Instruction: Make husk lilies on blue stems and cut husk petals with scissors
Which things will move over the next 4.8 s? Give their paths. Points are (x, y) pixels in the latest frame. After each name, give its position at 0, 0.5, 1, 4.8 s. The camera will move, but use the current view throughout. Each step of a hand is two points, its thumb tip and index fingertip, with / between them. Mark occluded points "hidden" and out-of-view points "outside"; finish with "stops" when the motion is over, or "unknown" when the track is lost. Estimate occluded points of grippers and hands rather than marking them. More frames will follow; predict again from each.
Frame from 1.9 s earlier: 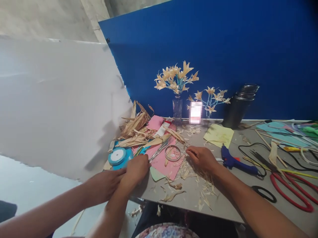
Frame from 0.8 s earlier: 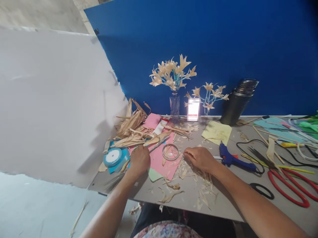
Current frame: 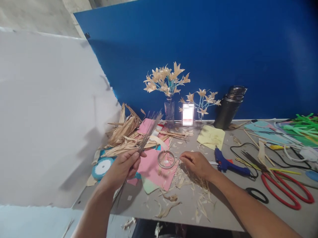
bundle of metal wires: (134, 159) (153, 169) (158, 172) (79, 221)
small pink paper sheet: (158, 168) (158, 168) (158, 168) (132, 154)
left hand: (140, 152)/(144, 156) (165, 160)/(164, 164) (167, 159)/(167, 163) (84, 216)/(95, 219)
right hand: (181, 158)/(181, 163) (184, 152)/(181, 158) (184, 148)/(183, 144) (146, 147)/(147, 150)

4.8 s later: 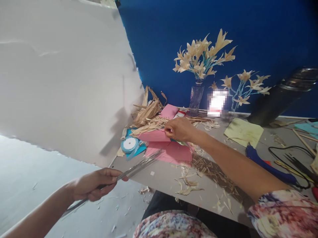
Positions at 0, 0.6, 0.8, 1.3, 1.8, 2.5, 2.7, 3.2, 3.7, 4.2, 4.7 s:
bundle of metal wires: (114, 180) (113, 181) (111, 180) (111, 187) (110, 185) (111, 188) (103, 193) (108, 187) (121, 160) (142, 162) (146, 170)
small pink paper sheet: (155, 136) (156, 133) (155, 139) (166, 140) (168, 135) (160, 131) (162, 133) (160, 130) (161, 129) (163, 133) (164, 134)
large pink paper sheet: (171, 153) (171, 153) (171, 153) (148, 153) (149, 149) (147, 133) (149, 135) (150, 133) (152, 132) (150, 139) (150, 140)
left hand: (118, 177)/(125, 181) (118, 180)/(126, 182) (120, 176)/(127, 177) (126, 176)/(131, 179) (123, 175)/(130, 176) (122, 180)/(129, 182) (108, 186)/(117, 191) (115, 184)/(127, 181) (131, 154)/(138, 155) (159, 144)/(153, 148) (155, 151)/(157, 152)
right hand: (169, 130)/(170, 134) (170, 127)/(171, 131) (169, 133)/(168, 136) (157, 162)/(162, 143) (167, 148)/(162, 140) (169, 132)/(167, 132) (169, 134)/(168, 134) (171, 131)/(168, 131) (172, 130)/(169, 131) (168, 136)/(166, 137) (169, 138)/(167, 139)

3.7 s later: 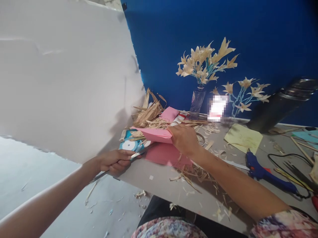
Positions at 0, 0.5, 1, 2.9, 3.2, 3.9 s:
bundle of metal wires: (119, 163) (141, 165) (145, 174) hidden hidden hidden
small pink paper sheet: (162, 132) (164, 137) (165, 138) (178, 143) (179, 139) (180, 128)
large pink paper sheet: (153, 136) (150, 142) (150, 143) (154, 160) stops
left hand: (130, 157)/(137, 158) (159, 147)/(153, 151) (155, 155)/(157, 155) (174, 161)/(183, 155) unknown
right hand: (173, 134)/(170, 134) (169, 140)/(167, 140) (170, 141)/(168, 142) (197, 160)/(199, 164) (197, 162)/(199, 165) (194, 158)/(195, 162)

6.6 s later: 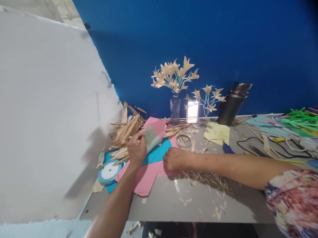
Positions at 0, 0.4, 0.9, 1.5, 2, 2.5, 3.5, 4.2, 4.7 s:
small pink paper sheet: (157, 128) (161, 131) (164, 133) (179, 148) stops
pale green paper piece: (152, 138) (154, 139) (157, 141) (175, 172) hidden hidden hidden hidden hidden
short thin wire: hidden hidden hidden hidden (193, 146) (197, 151) (206, 141) (198, 151) (197, 150)
left hand: (143, 137)/(146, 134) (146, 138)/(149, 135) (149, 139)/(152, 138) (178, 143)/(179, 150) (194, 148)/(194, 152) (198, 153)/(199, 160) (200, 158)/(199, 163) (197, 160)/(202, 157) (204, 163)/(203, 156)
right hand: (169, 166)/(171, 165) (164, 155)/(166, 157) (178, 174)/(171, 173) (224, 139)/(217, 136) (197, 146)/(193, 148) (198, 144)/(198, 149) (206, 133)/(206, 139) (196, 147)/(199, 154) (196, 147)/(193, 143)

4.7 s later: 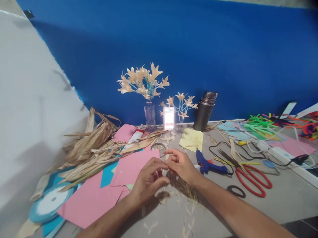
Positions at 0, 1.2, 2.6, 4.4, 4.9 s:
short thin wire: (165, 164) (159, 166) (155, 165) hidden hidden
left hand: (170, 179)/(170, 171) (160, 167)/(161, 156) (154, 158)/(152, 162) (152, 156)/(153, 157) (150, 156)/(151, 155)
right hand: (163, 161)/(163, 155) (160, 174)/(154, 166) (165, 173)/(154, 173) (253, 176)/(256, 181) (250, 176)/(253, 181)

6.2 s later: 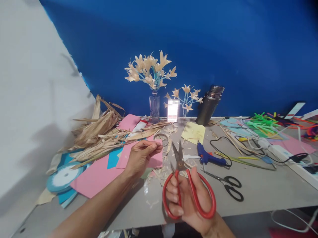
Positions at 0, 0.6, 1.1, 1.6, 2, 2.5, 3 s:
red-handled scissors: (185, 180) (189, 181) (220, 184) (247, 172) stops
short thin wire: (163, 147) (171, 152) (166, 150) (164, 150) (167, 155) (173, 154) (174, 154)
left hand: (158, 145)/(155, 147) (164, 151)/(160, 153) (160, 147)/(156, 150) (161, 146)/(157, 149) (163, 149)/(159, 152) (165, 152)/(161, 154) (166, 152)/(161, 155)
right hand: (193, 167)/(176, 187) (192, 169)/(184, 187) (211, 175)/(207, 184) (246, 172)/(247, 171) (177, 166)/(176, 158) (181, 152)/(179, 158) (180, 151)/(180, 151)

